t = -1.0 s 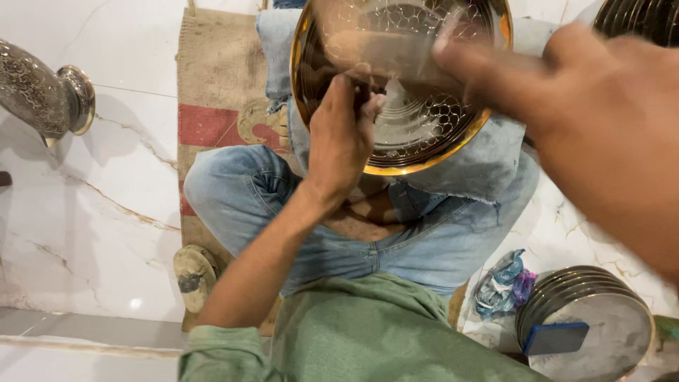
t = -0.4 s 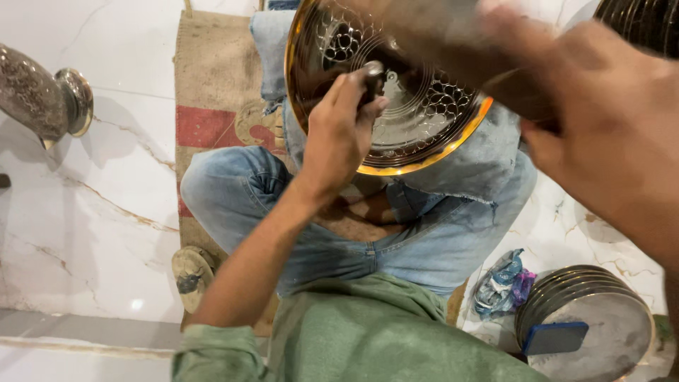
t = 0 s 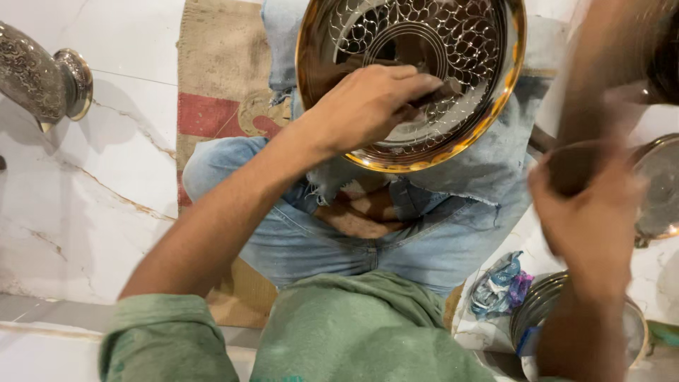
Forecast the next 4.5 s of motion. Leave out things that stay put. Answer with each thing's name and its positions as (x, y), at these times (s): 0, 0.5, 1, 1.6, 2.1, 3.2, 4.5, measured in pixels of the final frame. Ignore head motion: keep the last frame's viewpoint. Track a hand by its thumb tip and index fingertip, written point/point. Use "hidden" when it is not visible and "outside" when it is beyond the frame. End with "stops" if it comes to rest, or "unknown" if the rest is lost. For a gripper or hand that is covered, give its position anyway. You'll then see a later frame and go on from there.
wooden mallet stick: (599, 95) (600, 198) (565, 173) (597, 93) (470, 59) (556, 67) (489, 83)
small metal punch: (435, 94) (429, 96) (434, 68) (430, 84) (369, 86) (406, 85) (389, 85)
left hand: (416, 115)/(437, 83) (415, 119)/(435, 87) (411, 105)/(440, 64) (411, 109)/(435, 71) (378, 101)/(363, 77) (398, 112)/(410, 75) (385, 106)/(392, 63)
right hand: (535, 176)/(555, 126) (534, 202)/(638, 189) (501, 221)/(585, 190) (522, 144)/(592, 83) (520, 108)/(481, 23) (540, 155)/(554, 83) (523, 123)/(545, 50)

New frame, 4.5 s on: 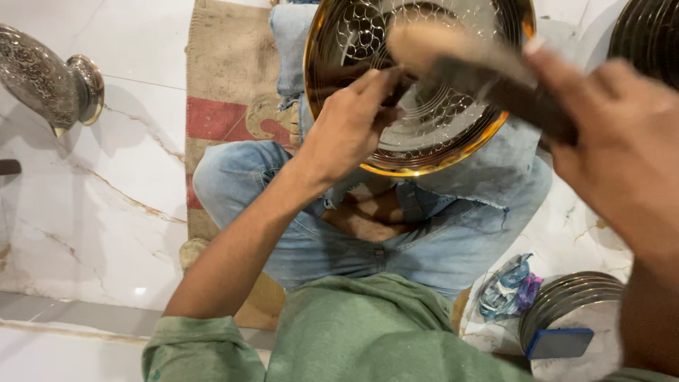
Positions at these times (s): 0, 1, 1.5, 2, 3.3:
wooden mallet stick: (499, 87) (369, 136) (436, 111) (518, 53) (508, 69)
small metal punch: (397, 89) (367, 129) (353, 147) (400, 95) (376, 98)
left hand: (393, 109)/(400, 67) (371, 147)/(366, 128) (370, 136)/(358, 119) (406, 117)/(404, 90) (386, 116)/(382, 83)
right hand: (533, 127)/(556, 53) (450, 133)/(370, 83) (485, 116)/(392, 62) (561, 131)/(530, 48) (548, 127)/(548, 38)

